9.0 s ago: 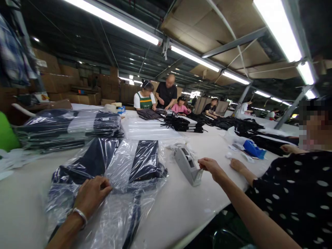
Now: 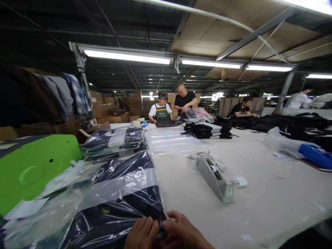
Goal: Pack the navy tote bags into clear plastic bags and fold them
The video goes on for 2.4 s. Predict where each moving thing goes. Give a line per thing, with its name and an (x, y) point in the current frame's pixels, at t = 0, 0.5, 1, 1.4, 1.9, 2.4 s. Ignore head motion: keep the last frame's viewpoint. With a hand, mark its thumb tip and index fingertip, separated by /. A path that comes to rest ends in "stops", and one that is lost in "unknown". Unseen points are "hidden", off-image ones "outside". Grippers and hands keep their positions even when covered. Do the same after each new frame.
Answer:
navy tote bag in clear plastic bag: (114, 204) (112, 200) (115, 200) (110, 206) (105, 212) (110, 209)
strip of clear tape: hidden hidden (220, 174) (233, 186) (233, 202) (160, 226)
left hand: (151, 232)/(156, 223) (149, 231)/(158, 225) (149, 230)/(158, 225) (147, 232)/(157, 224) (148, 231)/(158, 225) (156, 225)/(158, 221)
right hand: (164, 222)/(164, 218) (221, 175)/(227, 181) (221, 174)/(223, 177) (235, 186)/(240, 191) (232, 200)/(237, 204) (160, 221)/(163, 230)

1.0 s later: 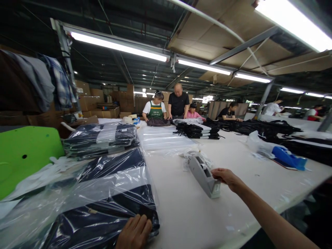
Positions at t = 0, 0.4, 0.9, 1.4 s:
navy tote bag in clear plastic bag: (106, 199) (100, 206) (94, 212) (100, 208)
strip of clear tape: (210, 172) (221, 182) (220, 197) (154, 222)
left hand: (142, 227)/(150, 222) (139, 229)/(150, 221) (141, 228)/(151, 222) (149, 222)/(151, 218)
right hand: (211, 171)/(213, 174) (223, 182)/(227, 187) (220, 195)/(223, 198) (154, 217)/(157, 226)

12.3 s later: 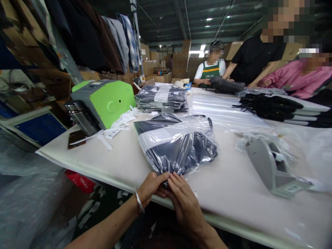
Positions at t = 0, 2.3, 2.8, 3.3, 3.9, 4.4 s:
navy tote bag in clear plastic bag: (175, 145) hidden hidden hidden (169, 148) (168, 147)
strip of clear tape: hidden (302, 172) (315, 168) (299, 190) (178, 183) (175, 180)
right hand: (176, 195)/(168, 182) (306, 172)/(305, 180) (316, 168)/(320, 175) (304, 194)/(312, 204) (180, 178)/(183, 189) (177, 176)/(186, 189)

